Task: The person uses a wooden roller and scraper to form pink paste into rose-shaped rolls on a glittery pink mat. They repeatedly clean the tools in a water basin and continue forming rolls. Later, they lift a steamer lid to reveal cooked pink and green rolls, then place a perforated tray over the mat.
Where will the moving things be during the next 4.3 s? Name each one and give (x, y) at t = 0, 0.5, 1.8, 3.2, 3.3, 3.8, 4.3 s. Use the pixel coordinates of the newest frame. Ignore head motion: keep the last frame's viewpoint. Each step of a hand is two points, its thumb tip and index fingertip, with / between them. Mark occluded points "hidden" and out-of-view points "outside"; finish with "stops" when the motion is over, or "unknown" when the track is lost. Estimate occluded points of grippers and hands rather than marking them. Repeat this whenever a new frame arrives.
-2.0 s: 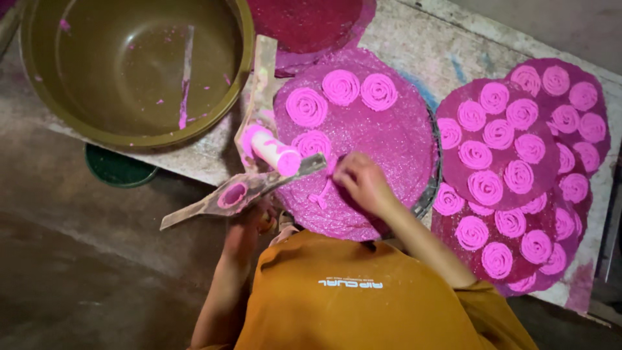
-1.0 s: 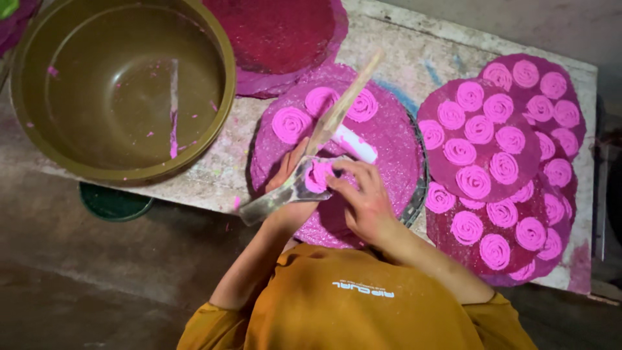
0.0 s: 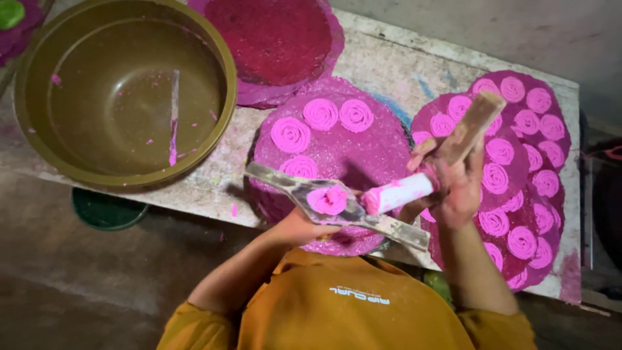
wooden dough press with copper barrel: (328, 202) (334, 205) (342, 175) (368, 175) (368, 170) (334, 178) (382, 170)
wooden plunger with white piston: (442, 167) (378, 212) (359, 163) (387, 159) (387, 153) (354, 161) (402, 154)
left hand: (340, 230)/(349, 202) (355, 226)/(355, 211) (276, 116)/(290, 129) (295, 114)/(311, 126) (297, 104)/(312, 116) (256, 112)/(272, 123) (315, 99)/(325, 111)
right hand: (446, 162)/(457, 131) (380, 221)/(383, 205) (390, 173)/(391, 187) (420, 168)/(420, 185) (416, 161)/(424, 182) (383, 167)/(393, 191) (435, 164)/(443, 192)

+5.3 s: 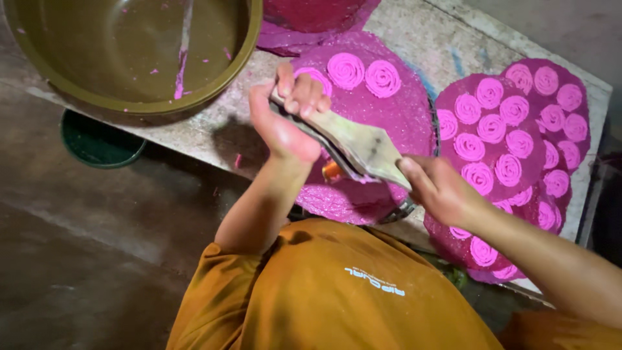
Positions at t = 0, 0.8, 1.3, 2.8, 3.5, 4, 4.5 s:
wooden dough press with copper barrel: (347, 165) (459, 146) (432, 140) (471, 173) (472, 173) (469, 169) (458, 166)
wooden plunger with white piston: (369, 150) (491, 137) (462, 130) (496, 177) (494, 176) (489, 171) (478, 169)
left hand: (271, 79)/(281, 95) (406, 30)/(409, 53) (367, 146)/(379, 123) (330, 178)/(322, 164) (339, 145)/(337, 141) (318, 153)/(322, 150) (309, 172)/(317, 170)
right hand: (403, 163)/(401, 181) (489, 157)/(479, 180) (461, 150)/(454, 172) (478, 211)/(444, 210) (475, 214)/(440, 212) (469, 209)/(436, 210) (462, 204)/(433, 200)

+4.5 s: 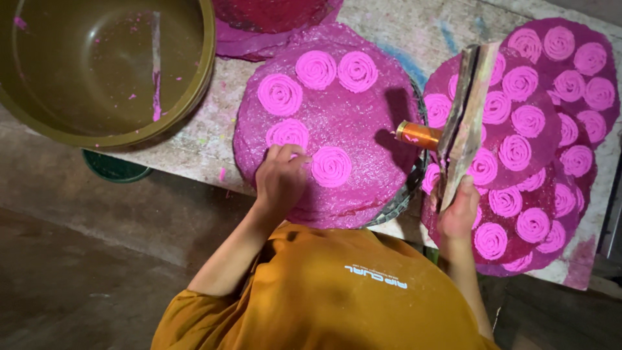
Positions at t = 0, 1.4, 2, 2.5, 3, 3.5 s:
wooden dough press with copper barrel: (444, 141) (407, 19) (383, 9) stops
wooden plunger with white piston: (466, 142) (393, 19) (370, 13) stops
pink mat with five pink rolls: (326, 126) (326, 126) (326, 126) (345, 125) (311, 123) (280, 118)
left hand: (300, 166)/(309, 163) (254, 196)/(247, 176) (262, 128)/(255, 107) (273, 120)/(264, 106) (265, 145)/(254, 144) (472, 193)/(473, 182)
right hand: (475, 178)/(443, 176) (405, 39)/(423, 34) (412, 115)/(431, 96) (422, 104)/(429, 95) (429, 170)/(432, 164) (570, 261)/(580, 253)

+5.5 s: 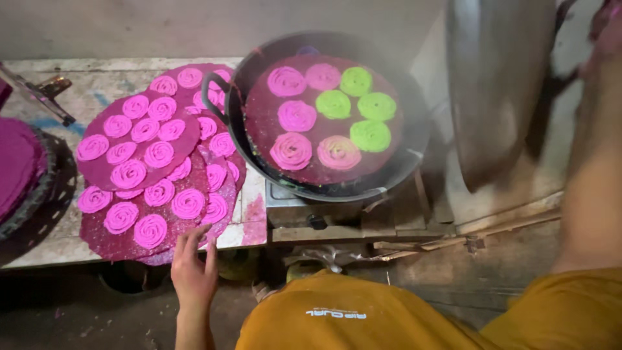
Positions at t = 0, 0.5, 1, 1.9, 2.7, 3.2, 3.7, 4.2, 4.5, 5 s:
metal steamer lid: (498, 83) (451, 112) (460, 115) (442, 143) (442, 143) hidden hidden hidden hidden hidden
black steamer rack with string handles: (323, 131) (323, 131) (323, 131) (291, 129) (254, 119) (141, 68) outside outside outside outside
pink mat with pink and green rolls: (323, 119) (323, 119) (323, 119) (323, 119) (252, 108) (90, 23) outside outside outside outside
small blue cup: (307, 52) (307, 52) (307, 52) (307, 52) (252, 40) (83, 91) outside outside outside outside
left hand: (212, 241)/(208, 225) (229, 229)/(223, 216) (223, 176)/(220, 163) (159, 33)/(171, 40) outside outside outside outside outside outside
right hand: outside/(613, 21) (507, 92)/(501, 103) (511, 86)/(497, 103) (376, 228)/(388, 209) (391, 89)/(405, 65) outside outside outside outside outside

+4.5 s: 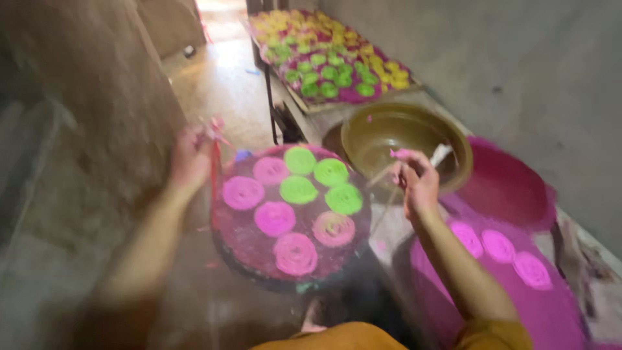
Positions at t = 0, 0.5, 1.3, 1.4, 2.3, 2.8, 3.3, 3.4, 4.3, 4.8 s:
black steamer rack with string handles: (290, 222) (338, 129) (326, 80) (340, 118) (334, 126) stops
pink mat with pink and green rolls: (292, 209) (338, 119) (336, 89) (340, 98) (345, 135) (338, 93) (290, 60) stops
black perforated tray with green string: hidden hidden hidden hidden hidden (270, 10) (270, 10) (270, 10) (368, 95) (463, 107)
small blue cup: (244, 157) (310, 98) (338, 74) (337, 82) stops
left hand: (213, 129)/(221, 130) (293, 71)/(295, 72) (307, 45)/(314, 41) (299, 53)/(306, 49) (320, 94)/(319, 93) (296, 44)/(300, 42) (262, 44)/(264, 43) (282, 70)/(287, 69) (326, 90)/(332, 91) (342, 103)/(348, 89)
right hand: (404, 167)/(402, 154) (435, 118)/(436, 102) (444, 131)/(441, 121) (450, 147)/(447, 140) (394, 150)/(397, 152) (373, 71)/(377, 71) (347, 70)/(354, 58) (366, 101)/(376, 95) (414, 159)/(415, 159) (466, 149)/(486, 159)

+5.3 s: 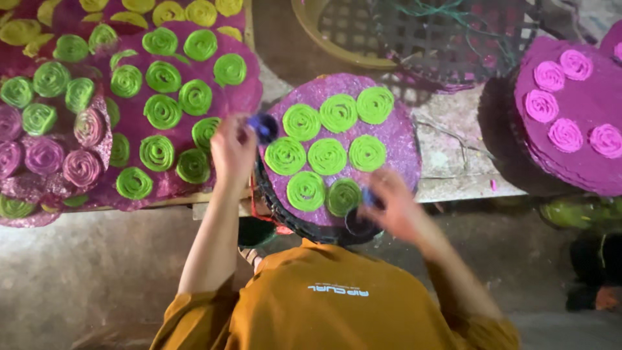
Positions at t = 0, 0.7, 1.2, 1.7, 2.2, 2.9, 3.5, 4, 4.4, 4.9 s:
pink mat with green rolls: (335, 153) (335, 153) (324, 154) (335, 169) (99, 105) outside stops
black perforated tray: hidden hidden hidden hidden (325, 158) (325, 158) (301, 168) outside (421, 8) (421, 8)
small blue cup: (372, 197) (438, 150) (416, 142) stops
small blue cup: (360, 223) (435, 153) (411, 141) stops
small blue cup: hidden hidden hidden hidden hidden hidden hidden (256, 207) (263, 211) (273, 206)
small orange cup: hidden hidden hidden hidden hidden hidden hidden (283, 90) (283, 90) (332, 97)
left hand: (253, 133)/(252, 121) (291, 143)/(285, 128) (265, 124)/(258, 116) (273, 124)/(267, 116) outside (169, 172)/(165, 163) (221, 158)/(216, 155) (237, 147)/(231, 129) (267, 207)/(255, 180) (280, 222)/(270, 186)
right hand: (364, 209)/(364, 175) (420, 157)/(441, 131) (402, 161)/(409, 154) (406, 155)/(413, 147) (131, 40)/(116, 12) (338, 131)/(347, 131) (381, 167)/(386, 160) (492, 45)/(496, 39) (309, 105)/(314, 91) (336, 99)/(347, 77)

